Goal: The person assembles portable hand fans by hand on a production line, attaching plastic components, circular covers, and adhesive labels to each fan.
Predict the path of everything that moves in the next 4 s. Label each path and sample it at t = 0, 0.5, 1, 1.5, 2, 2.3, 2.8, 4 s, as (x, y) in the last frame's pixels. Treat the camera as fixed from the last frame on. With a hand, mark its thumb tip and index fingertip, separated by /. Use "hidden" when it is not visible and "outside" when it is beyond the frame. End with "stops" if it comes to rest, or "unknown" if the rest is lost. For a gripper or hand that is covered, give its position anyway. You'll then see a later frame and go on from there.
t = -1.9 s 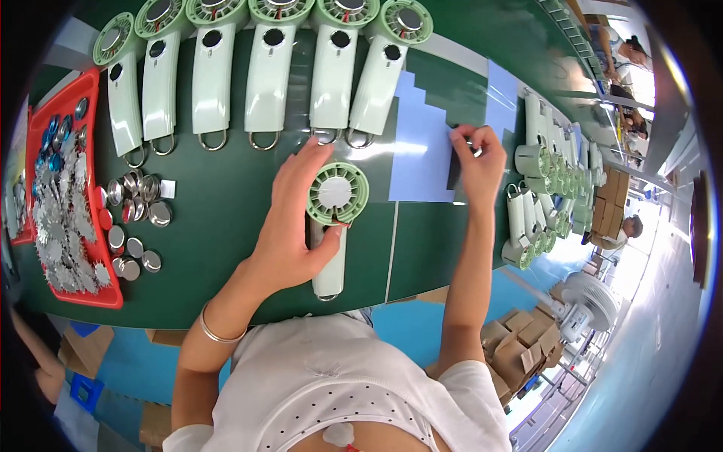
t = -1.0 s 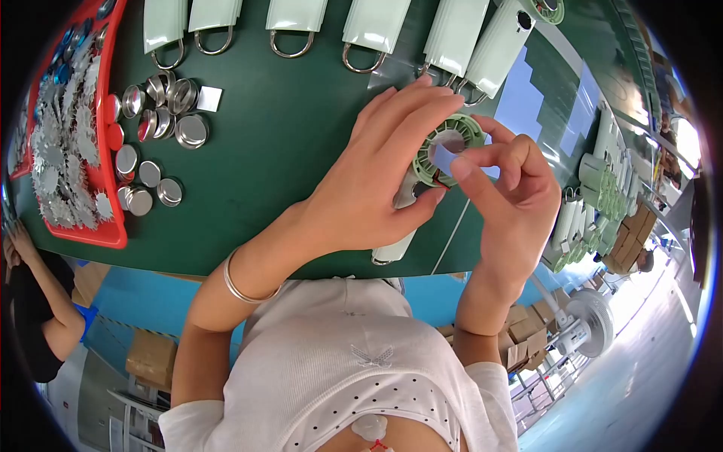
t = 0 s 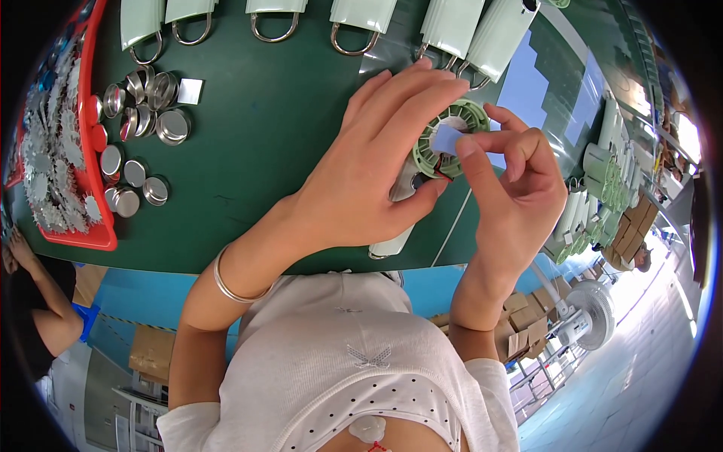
mint green handheld fan: (416, 177) (416, 179) (416, 180) (418, 182) (417, 182) (417, 183) (417, 181) (428, 193)
blue square adhesive pad: (447, 140) (448, 140) (449, 142) (448, 146) (445, 146) (445, 145) (451, 147) (460, 157)
right hand: (463, 143)/(502, 173) (466, 143)/(502, 172) (464, 146)/(505, 172) (466, 145)/(506, 171) (464, 148)/(497, 167) (462, 147)/(491, 161) (459, 153)/(487, 139) (482, 166)/(492, 162)

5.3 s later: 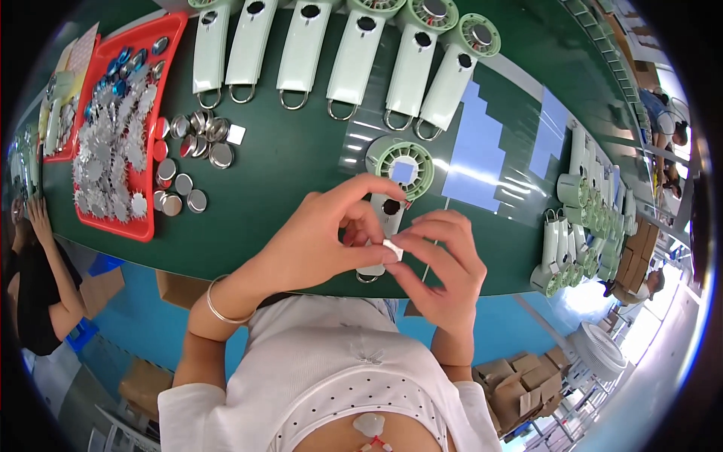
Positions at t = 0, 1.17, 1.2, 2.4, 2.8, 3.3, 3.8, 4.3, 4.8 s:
silver-white square block: (392, 249) (407, 174) stops
left hand: (386, 259)/(397, 199) (388, 199)/(406, 143) (388, 200)/(405, 144) (378, 199)/(392, 138) (379, 196)/(395, 135) (372, 200)/(389, 140) (378, 198)/(394, 140) (383, 204)/(399, 143) (386, 204)/(400, 145)
right hand: (391, 261)/(399, 243) (409, 192)/(417, 168) (410, 192)/(417, 167) (513, 170)/(518, 162) (504, 155)/(509, 152) (501, 160)/(502, 158) (506, 165)/(520, 176) (505, 161)/(510, 159) (498, 163)/(500, 161)

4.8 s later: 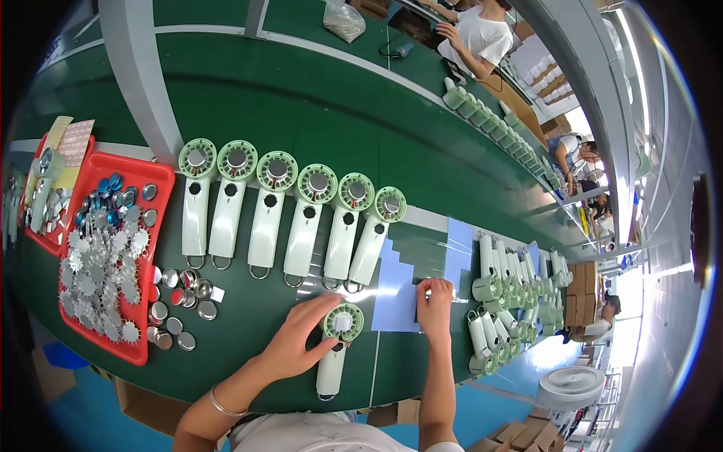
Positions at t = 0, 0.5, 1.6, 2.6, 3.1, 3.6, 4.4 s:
right hand: (419, 289)/(420, 287) (416, 292)/(424, 291) (352, 329)/(378, 332) (355, 325)/(377, 333) (353, 328)/(364, 327) (350, 328)/(361, 320) (427, 329)/(431, 323)

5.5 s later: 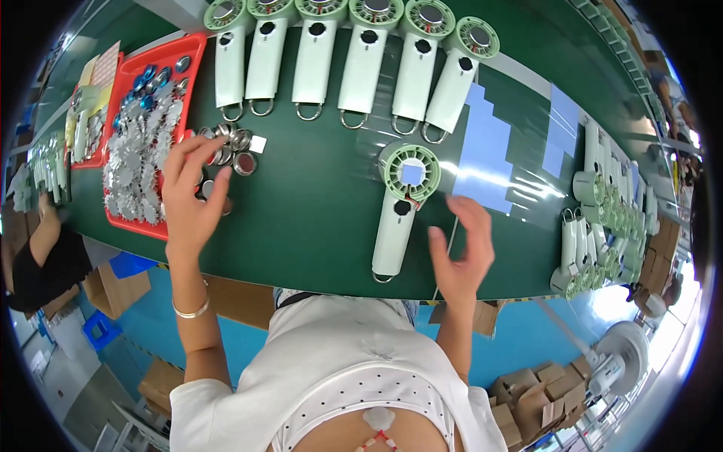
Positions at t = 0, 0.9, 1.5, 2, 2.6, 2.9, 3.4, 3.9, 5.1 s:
mint green handheld fan: (401, 209) (401, 209) (398, 211) (398, 210) (398, 207) (404, 212) (407, 222) stops
left hand: (226, 172)/(227, 144) (393, 206)/(393, 198) (419, 216)/(424, 146) (425, 213)/(434, 149) (406, 209)/(423, 148) (403, 204)/(422, 147) (412, 202)/(427, 144) (404, 204)/(429, 147) (413, 203)/(432, 149)
right hand: (443, 227)/(455, 205) (405, 217)/(423, 204) (434, 204)/(435, 178) (434, 202)/(436, 178) (436, 211)/(450, 171) (425, 207)/(454, 177) (424, 201)/(450, 174) (420, 202)/(447, 177) (428, 210)/(447, 182)

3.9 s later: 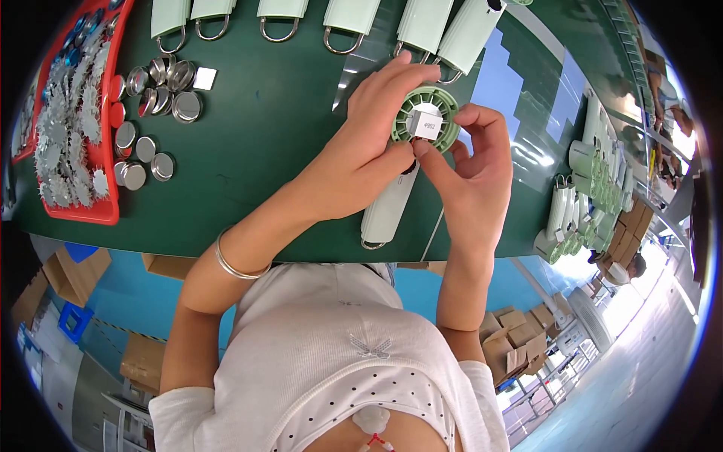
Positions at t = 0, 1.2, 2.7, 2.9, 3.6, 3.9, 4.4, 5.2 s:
left hand: (394, 146)/(434, 80) (406, 146)/(437, 82) (406, 143)/(429, 84) (404, 147)/(433, 83) (389, 156)/(440, 94) (390, 155)/(444, 95) (389, 153)/(441, 93) (227, 125)/(186, 105)
right hand: (416, 145)/(452, 118) (424, 156)/(451, 125) (419, 150)/(449, 118) (425, 148)/(453, 112) (420, 149)/(453, 110) (422, 147)/(451, 105) (426, 149)/(448, 104) (453, 163)/(484, 133)

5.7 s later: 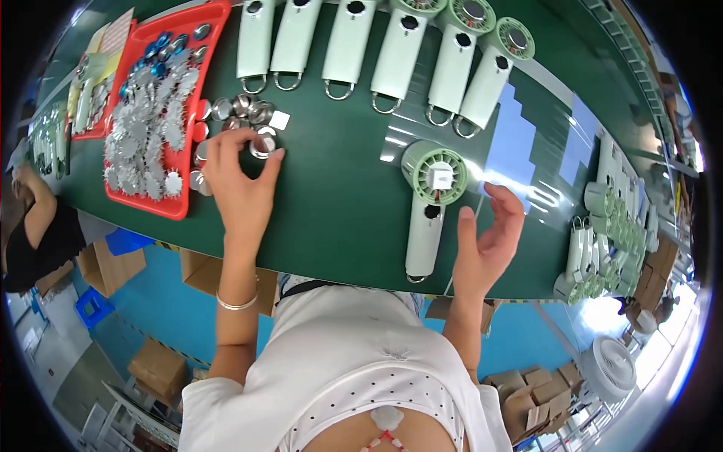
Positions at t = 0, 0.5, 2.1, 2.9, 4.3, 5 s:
round silver metal cap: (262, 146) (378, 188) (409, 263) (413, 263) (414, 263) (406, 253)
blue square adhesive pad: hidden hidden (536, 172) (445, 185) (444, 179) (444, 178)
left hand: (277, 153)/(254, 136) (379, 210)/(380, 172) (398, 285)/(413, 251) (401, 287)/(413, 254) (402, 283)/(409, 256) (406, 301)/(419, 248)
right hand: (467, 210)/(491, 187) (521, 199)/(530, 187) (543, 177)/(557, 193) (460, 190)/(497, 196) (459, 185)/(485, 192) (445, 236)/(466, 210)

